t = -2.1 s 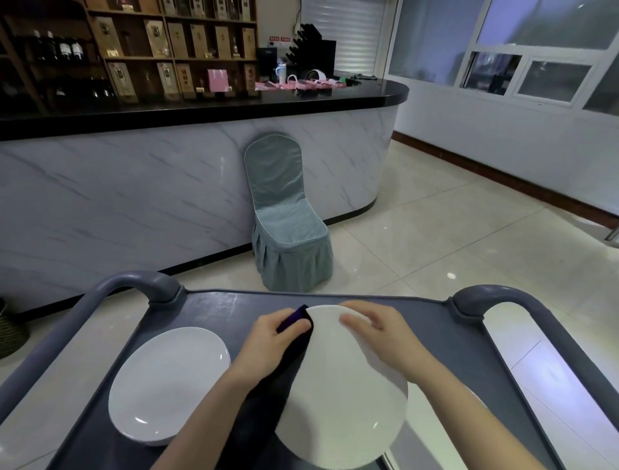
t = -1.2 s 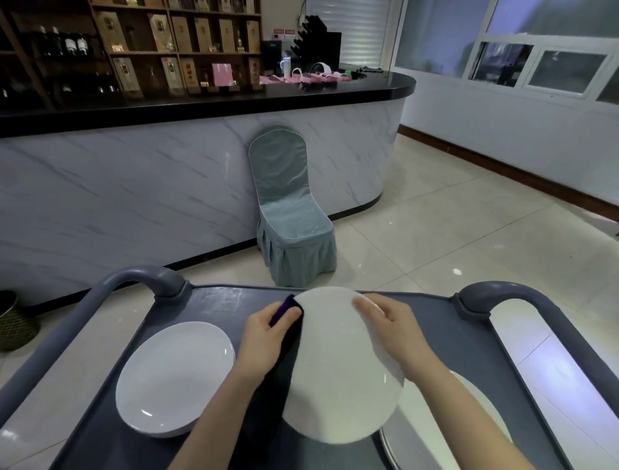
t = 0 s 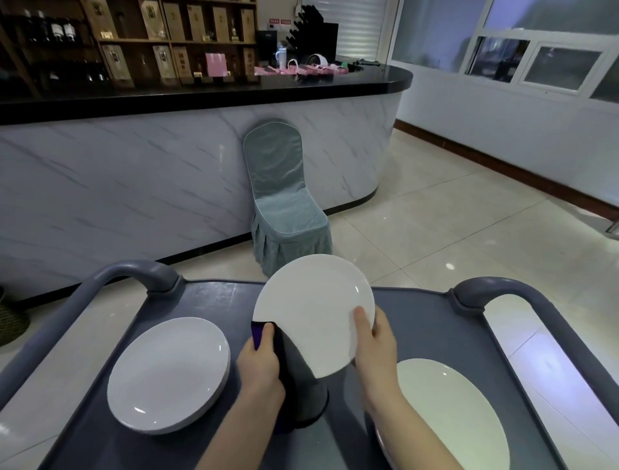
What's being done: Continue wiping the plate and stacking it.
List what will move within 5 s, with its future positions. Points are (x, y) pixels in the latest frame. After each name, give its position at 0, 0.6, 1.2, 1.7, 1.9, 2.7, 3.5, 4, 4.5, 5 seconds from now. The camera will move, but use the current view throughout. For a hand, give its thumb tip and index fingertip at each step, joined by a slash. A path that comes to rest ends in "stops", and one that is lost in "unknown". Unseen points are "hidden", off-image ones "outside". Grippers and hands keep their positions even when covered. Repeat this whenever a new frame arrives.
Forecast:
white round plate: (314, 315) (326, 324) (328, 316) (330, 326) (331, 325) (336, 331) (345, 303) (352, 310) (345, 323) (344, 319)
purple and dark grey cloth: (295, 380) (254, 385) (275, 326) (288, 324) (291, 325) (269, 338) (291, 362) (290, 368) (305, 357) (291, 363)
left hand: (272, 324)/(279, 329) (274, 300)/(283, 312) (323, 308)/(316, 268) (336, 323)/(343, 284) (333, 316)/(345, 281) (297, 308)/(301, 277) (344, 379)/(353, 332) (340, 395)/(348, 342) (343, 307)/(358, 278) (344, 371)/(355, 330)
right hand: (358, 307)/(354, 298) (367, 354)/(316, 341) (340, 316)/(348, 270) (344, 323)/(353, 281) (345, 324)/(352, 281) (359, 323)/(365, 281) (372, 307)/(379, 281) (379, 309)/(381, 291) (350, 319)/(353, 292) (370, 326)/(372, 302)

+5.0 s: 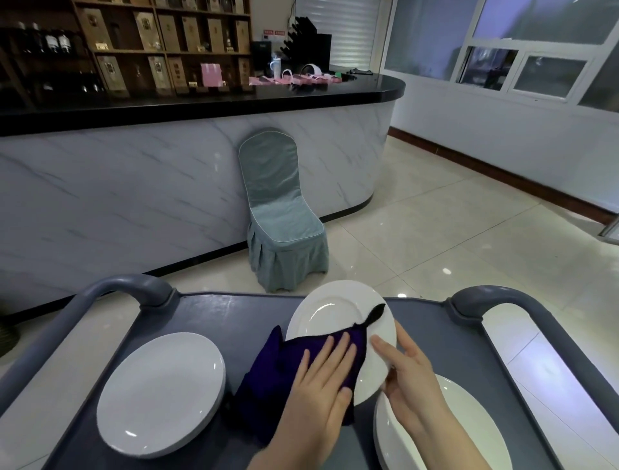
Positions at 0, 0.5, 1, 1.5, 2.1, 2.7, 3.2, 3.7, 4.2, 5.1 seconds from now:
white round plate: (341, 334) (346, 335) (346, 334) (339, 327) (246, 362) (175, 383) (165, 388) (159, 389) stops
white round plate: (446, 431) (446, 431) (446, 431) (446, 431) (446, 431) (446, 431) (446, 431) (446, 431) (446, 431) (417, 431)
purple and dark grey cloth: (288, 380) (290, 380) (290, 377) (289, 397) (283, 401) stops
left hand: (342, 388)/(353, 345) (346, 385)/(355, 344) (345, 379)/(353, 339) (286, 345)/(290, 333) (201, 375)/(197, 356) (117, 400)/(110, 382) (101, 410)/(102, 391) (175, 390)/(182, 375) (380, 413)/(378, 398) (374, 413)/(370, 387)
right hand: (368, 341)/(369, 315) (372, 342)/(373, 315) (369, 340)/(371, 312) (355, 344)/(350, 311) (261, 386)/(257, 359) (227, 381)/(224, 357) (219, 381)/(211, 357) (276, 371)/(268, 361) (458, 421)/(457, 397) (469, 420)/(465, 396)

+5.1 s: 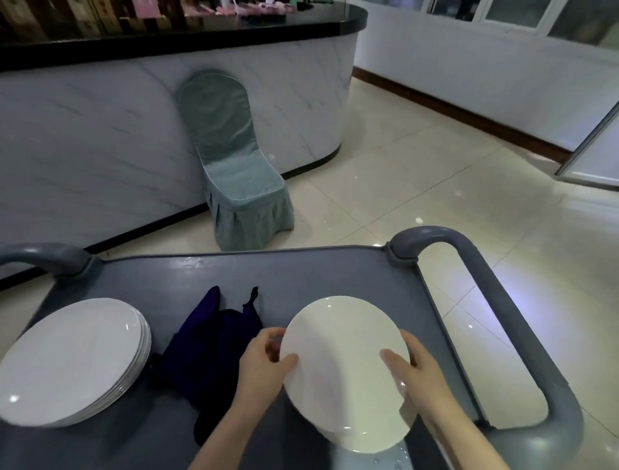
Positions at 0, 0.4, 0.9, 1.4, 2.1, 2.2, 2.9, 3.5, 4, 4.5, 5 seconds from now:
white round plate: (346, 369) (304, 344) (294, 346) (281, 340) (270, 309) (273, 307) (283, 290) (284, 299) (271, 302) (266, 314) (253, 329)
purple and dark grey cloth: (211, 357) (211, 357) (203, 355) (181, 349) (201, 344) (205, 340) (209, 335) (198, 351) (202, 340) (204, 335) (207, 349)
left hand: (293, 359)/(290, 335) (211, 319)/(221, 307) (211, 304)/(211, 295) (198, 276)/(184, 275) (231, 314)/(244, 311) (227, 323)/(240, 316) (234, 329)/(252, 306) (233, 319)/(235, 276) (235, 296)/(228, 256) (244, 292)/(241, 251) (265, 333)/(270, 290)
right hand: (382, 355)/(383, 334) (336, 320)/(332, 299) (315, 311)/(308, 293) (305, 304)/(293, 296) (301, 285)/(290, 274) (306, 286)/(294, 273) (322, 268)/(305, 255) (325, 269)/(305, 261) (312, 266)/(290, 260) (295, 276)/(273, 280) (283, 298)/(268, 293)

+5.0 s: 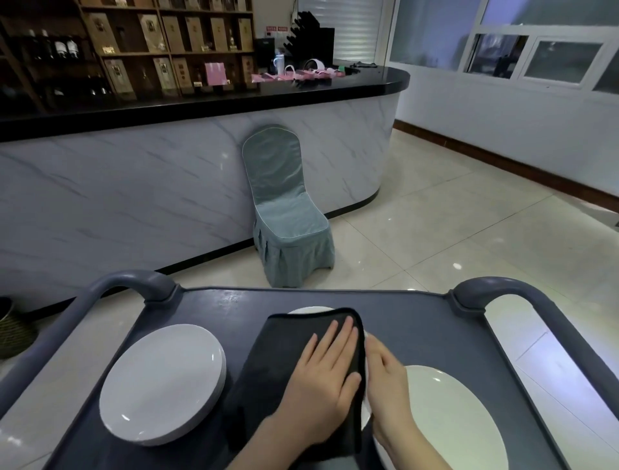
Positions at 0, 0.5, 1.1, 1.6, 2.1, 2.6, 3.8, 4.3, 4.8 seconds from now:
white round plate: (321, 368) (334, 364) (351, 379) (345, 363) (341, 361) (357, 382) (332, 353) (336, 336) (335, 370)
purple and dark grey cloth: (293, 383) (285, 385) (302, 397) (296, 398) (290, 400) (304, 401) (268, 402) (276, 393) (271, 398)
left hand: (353, 373)/(355, 331) (338, 388)/(342, 339) (322, 317)/(318, 318) (292, 319)/(297, 322) (290, 313)/(295, 321) (324, 320)/(316, 325) (284, 317)/(289, 322) (285, 307)/(291, 303) (298, 314)/(298, 315)
right hand: (367, 340)/(354, 333) (382, 327)/(367, 321) (363, 321)/(347, 309) (379, 312)/(367, 300) (378, 310)/(367, 299) (360, 314)/(349, 307) (362, 300)/(351, 290) (373, 278)/(360, 269) (345, 303)/(332, 300)

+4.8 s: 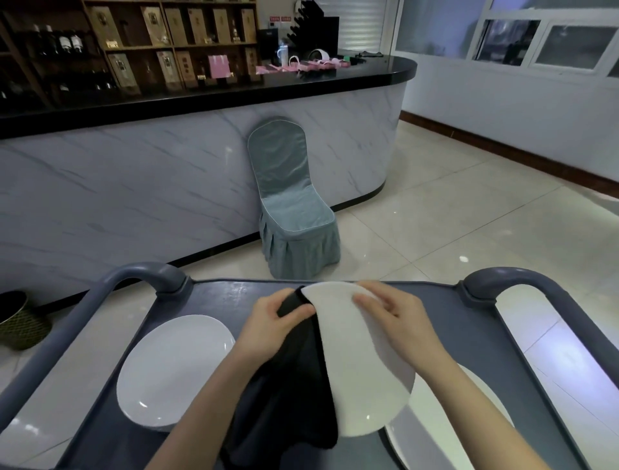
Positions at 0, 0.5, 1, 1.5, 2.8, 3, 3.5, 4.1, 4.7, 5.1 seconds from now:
white round plate: (348, 359) (335, 340) (339, 342) (339, 345) (349, 354) (339, 358) (333, 343) (349, 371) (335, 341) (335, 343)
purple and dark grey cloth: (285, 386) (274, 379) (282, 380) (287, 385) (289, 386) (285, 391) (290, 392) (269, 383) (274, 383) (281, 388)
left hand: (310, 303)/(310, 305) (290, 299)/(292, 306) (290, 308)/(294, 310) (292, 311)/(295, 300) (297, 306)/(303, 302) (289, 316)/(294, 313) (282, 318)/(288, 313) (313, 303)/(317, 306) (286, 302)/(290, 303) (284, 309)/(290, 309)
right hand: (357, 292)/(345, 289) (362, 286)/(362, 265) (372, 288)/(359, 288) (372, 291)/(361, 288) (365, 294)/(355, 274) (369, 309)/(357, 286) (373, 296)/(369, 277) (349, 311)/(331, 283) (360, 302)/(365, 264) (363, 292)/(357, 266)

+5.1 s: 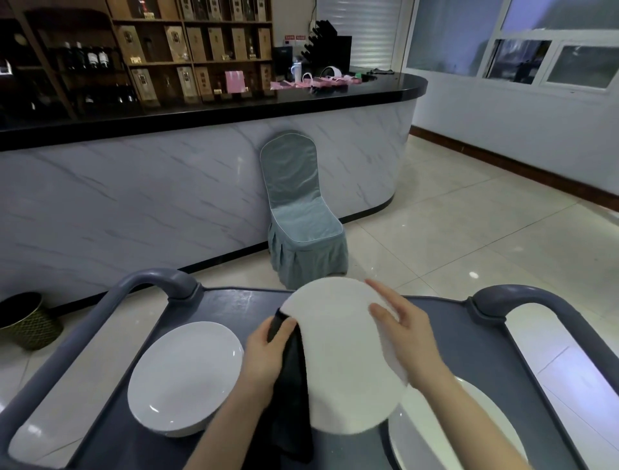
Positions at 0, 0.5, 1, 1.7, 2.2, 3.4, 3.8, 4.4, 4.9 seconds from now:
white round plate: (342, 355) (352, 368) (333, 327) (333, 328) (326, 308) (341, 338) (357, 306) (354, 305) (340, 304)
purple and dark grey cloth: (288, 397) (278, 385) (317, 392) (269, 382) (287, 333) (293, 348) (293, 383) (302, 368) (302, 359)
left hand: (293, 319)/(299, 319) (310, 311)/(311, 316) (289, 332)/(288, 327) (283, 295)/(289, 306) (331, 308)/(333, 267) (326, 307)/(332, 271) (352, 370)/(346, 328) (368, 355)/(376, 312) (351, 337)/(359, 292)
right hand: (371, 305)/(366, 279) (357, 303)/(348, 288) (387, 320)/(378, 310) (355, 357)/(328, 350) (343, 297)/(333, 282) (362, 316)/(349, 302) (390, 296)/(381, 286) (382, 304)/(371, 294) (362, 312)/(349, 297)

